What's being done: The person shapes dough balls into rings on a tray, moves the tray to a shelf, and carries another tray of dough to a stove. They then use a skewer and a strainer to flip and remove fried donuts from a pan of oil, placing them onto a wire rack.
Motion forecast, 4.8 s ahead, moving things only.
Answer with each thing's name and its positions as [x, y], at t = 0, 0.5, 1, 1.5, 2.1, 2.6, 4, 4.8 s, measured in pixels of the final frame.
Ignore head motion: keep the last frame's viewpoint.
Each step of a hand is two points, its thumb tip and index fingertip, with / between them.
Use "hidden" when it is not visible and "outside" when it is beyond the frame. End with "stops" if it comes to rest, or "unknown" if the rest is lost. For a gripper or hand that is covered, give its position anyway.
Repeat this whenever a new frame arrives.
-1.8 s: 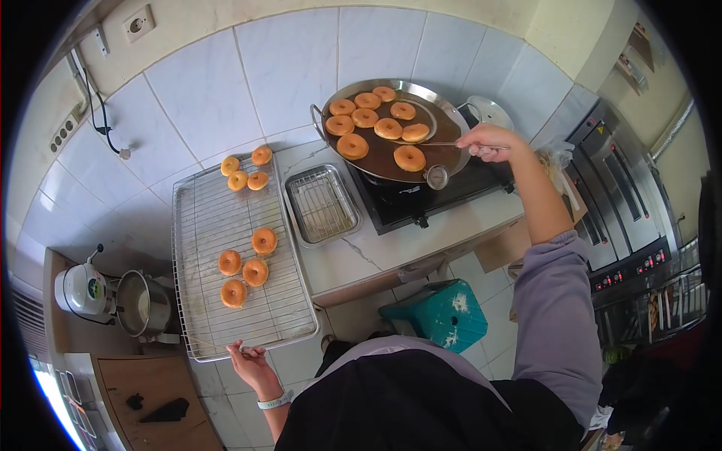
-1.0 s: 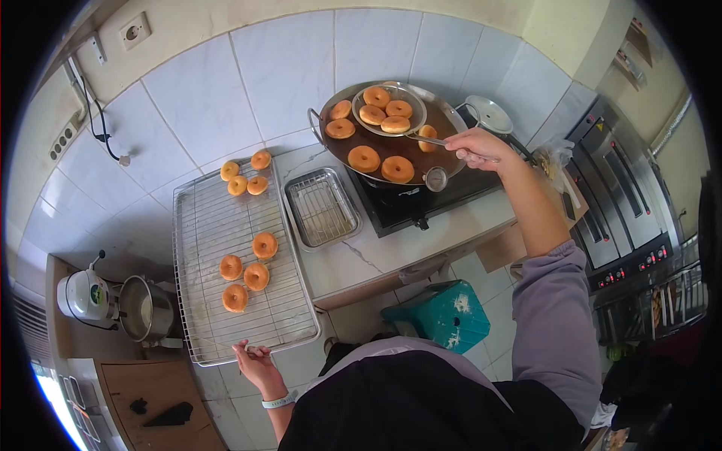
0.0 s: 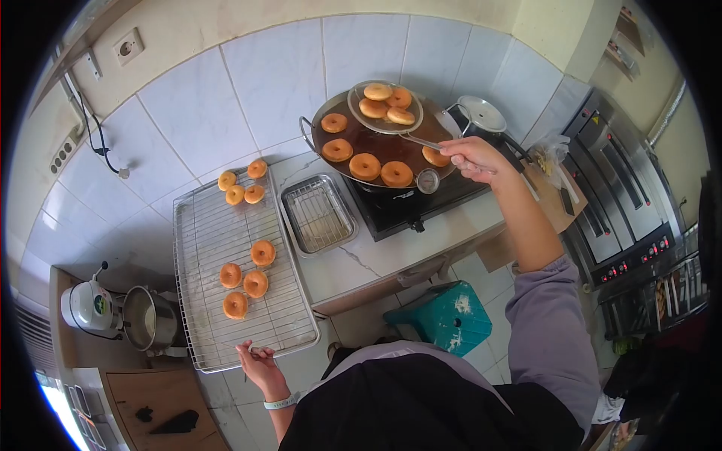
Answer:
metal mesh strainer: [406, 124] [408, 119] [282, 197] [311, 212] [316, 225] [311, 214] [293, 221] [304, 92]
thin skewer: [249, 355] [248, 358] [247, 361] [246, 367] [244, 362] [241, 363] [238, 371] [241, 365]
batch of fried donuts: [387, 104] [392, 101] [268, 173] [305, 189] [294, 205] [295, 193] [269, 209] [224, 277]
right hand: [446, 152]/[438, 149] [451, 150]/[444, 143] [369, 215]/[355, 206] [352, 251]/[353, 236] [352, 258]/[352, 245] [350, 256]/[352, 242] [335, 256]/[333, 236] [384, 171]/[380, 139]

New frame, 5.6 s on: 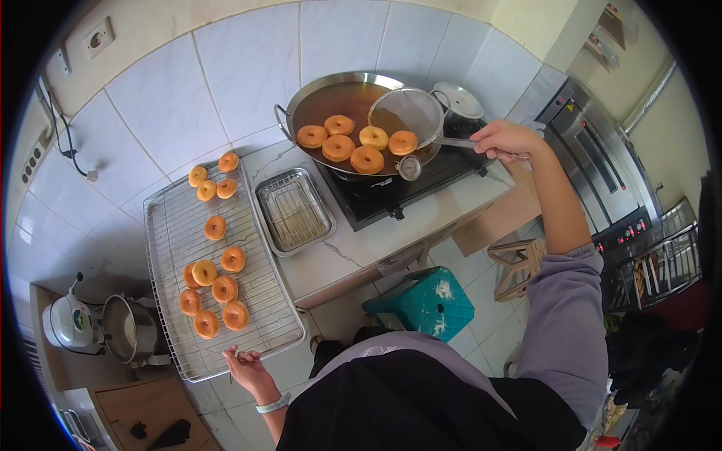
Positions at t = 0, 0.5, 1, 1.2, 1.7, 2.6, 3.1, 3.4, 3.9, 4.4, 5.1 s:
metal mesh strainer: [420, 126] [375, 140] [348, 142] [348, 135] [362, 116] [377, 107] [379, 105] [385, 86] [355, 105] [277, 215] [301, 221]
batch of fried donuts: [353, 142] [333, 132] [325, 121] [325, 113] [342, 99] [356, 76] [359, 83] [363, 63] [329, 79] [255, 192] [283, 201]
left hand: [222, 353]/[234, 348] [219, 359]/[231, 353] [219, 360]/[231, 354] [220, 359]/[232, 353] [220, 363]/[232, 357] [222, 351]/[236, 346] [222, 354]/[235, 348] [221, 357]/[235, 352] [221, 360]/[234, 354] [218, 363]/[230, 358] [219, 367]/[232, 361]
right hand: [481, 149]/[474, 143] [438, 153]/[428, 150] [402, 152]/[399, 153] [391, 141]/[388, 144] [388, 122]/[394, 123] [418, 128]/[411, 124] [417, 131]/[411, 125] [434, 125]/[427, 116] [420, 142]/[410, 130] [337, 241]/[327, 233] [341, 257]/[340, 245]

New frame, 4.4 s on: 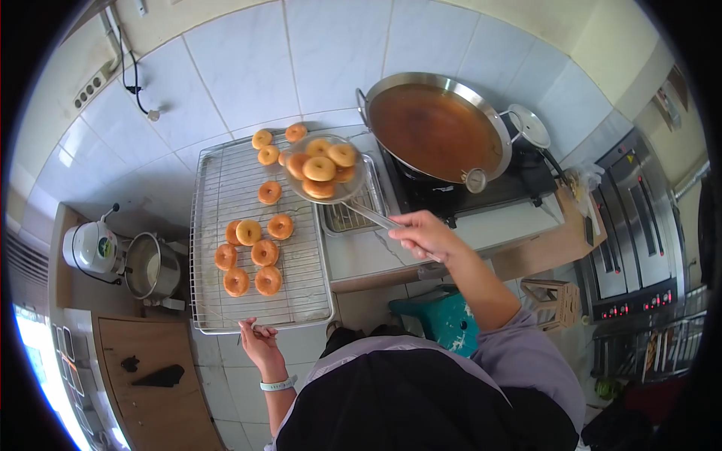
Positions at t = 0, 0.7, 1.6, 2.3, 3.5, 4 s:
metal mesh strainer: [342, 194] [360, 206] [359, 197] [366, 206] [359, 195] [360, 196]
batch of fried donuts: [320, 167] [344, 182] [344, 169] [355, 178] [345, 168] [344, 163]
right hand: [395, 233]/[386, 223] [391, 250]/[391, 238] stops

